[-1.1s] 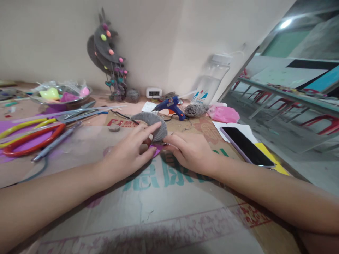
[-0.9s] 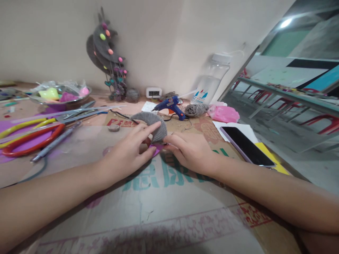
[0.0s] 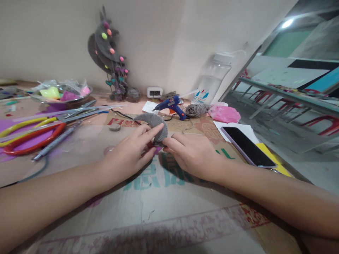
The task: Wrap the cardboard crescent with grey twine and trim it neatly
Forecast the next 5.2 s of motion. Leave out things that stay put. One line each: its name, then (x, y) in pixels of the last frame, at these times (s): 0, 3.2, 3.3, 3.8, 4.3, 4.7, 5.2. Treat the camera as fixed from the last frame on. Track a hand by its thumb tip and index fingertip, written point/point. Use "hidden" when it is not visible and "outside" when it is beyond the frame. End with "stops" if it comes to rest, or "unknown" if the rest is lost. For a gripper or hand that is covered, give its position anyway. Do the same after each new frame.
small pink thread snips: (159, 146) (173, 125) stops
left hand: (153, 147)/(164, 126) (154, 140)/(157, 123) (155, 139)/(156, 124) (155, 142)/(158, 129) (156, 131)/(150, 139) (155, 132)/(153, 139) (155, 132)/(143, 142)
right hand: (170, 148)/(168, 146) (196, 157)/(183, 157) (178, 141)/(171, 135) (167, 134)/(165, 137) (166, 136)/(166, 141) (166, 138)/(166, 141) (163, 143)/(166, 150)

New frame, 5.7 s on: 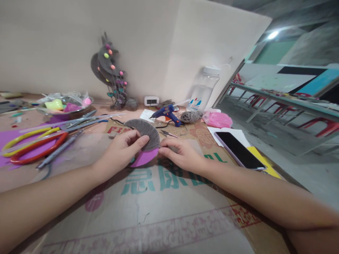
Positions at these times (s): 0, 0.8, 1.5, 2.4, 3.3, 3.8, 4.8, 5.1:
purple crescent wrapped in grey twine: (150, 135) (143, 134) (150, 139) (141, 130) stops
blue hot glue gun: (166, 112) (166, 112) (169, 112) (187, 117) (179, 144) stops
left hand: (149, 137)/(141, 149) (147, 134)/(146, 141) (151, 136)/(150, 145) (144, 129)/(142, 133) (142, 128)/(138, 132) (143, 130)/(140, 131) stops
right hand: (159, 149)/(159, 155) (157, 151)/(158, 135) (175, 125)/(173, 114) (178, 124)/(178, 127) (170, 153)/(171, 148) (167, 154)/(172, 150) (167, 155)/(174, 153) (168, 153)/(172, 150)

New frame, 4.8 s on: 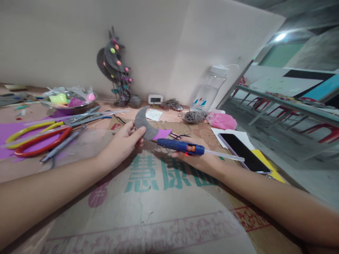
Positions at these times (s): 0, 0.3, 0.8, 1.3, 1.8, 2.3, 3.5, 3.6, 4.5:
blue hot glue gun: (182, 146) (182, 145) (184, 143) (185, 140) (186, 137) (186, 136) (200, 115) (195, 109) (167, 109)
right hand: (171, 154)/(178, 153) (173, 153)/(176, 150) (174, 150)/(177, 148) (175, 146)/(177, 146) (178, 145)/(180, 142) (177, 141)/(180, 141) (191, 120)/(186, 122) (188, 116)/(188, 115) (177, 124)/(174, 129)

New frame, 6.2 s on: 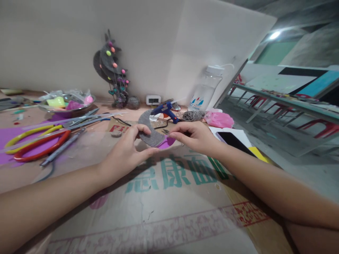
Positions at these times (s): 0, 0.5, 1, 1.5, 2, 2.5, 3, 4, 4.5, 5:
purple crescent wrapped in grey twine: (151, 135) (151, 134) (152, 136) (155, 140) (151, 144) (151, 143) (148, 133) (148, 138) stops
right hand: (171, 134)/(170, 138) (174, 133)/(176, 138) (170, 134)/(172, 139) (167, 138)/(171, 144) (165, 139)/(167, 145) (166, 140)/(163, 146) (159, 150)/(163, 154) (164, 140)/(158, 133) (161, 145)/(161, 146) (161, 142)/(162, 145)

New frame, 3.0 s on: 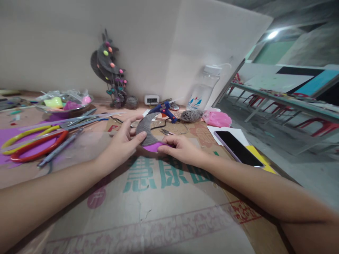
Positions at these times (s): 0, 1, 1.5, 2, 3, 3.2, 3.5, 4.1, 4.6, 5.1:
right hand: (157, 149)/(161, 154) (161, 139)/(156, 133) (159, 144)/(159, 145) (159, 141)/(160, 144) (159, 142)/(162, 146) (159, 144)/(160, 149) (158, 146)/(158, 150) (159, 145)/(160, 153) (160, 144)/(162, 152) (162, 141)/(164, 148)

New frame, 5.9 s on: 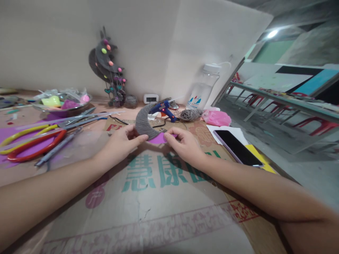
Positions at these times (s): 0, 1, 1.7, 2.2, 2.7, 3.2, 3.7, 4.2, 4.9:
left hand: (150, 135)/(152, 131) (148, 134)/(150, 126) (141, 125)/(146, 129) (139, 125)/(143, 127) (141, 130)/(142, 126) (138, 122)/(139, 133) (137, 122)/(137, 136) unknown

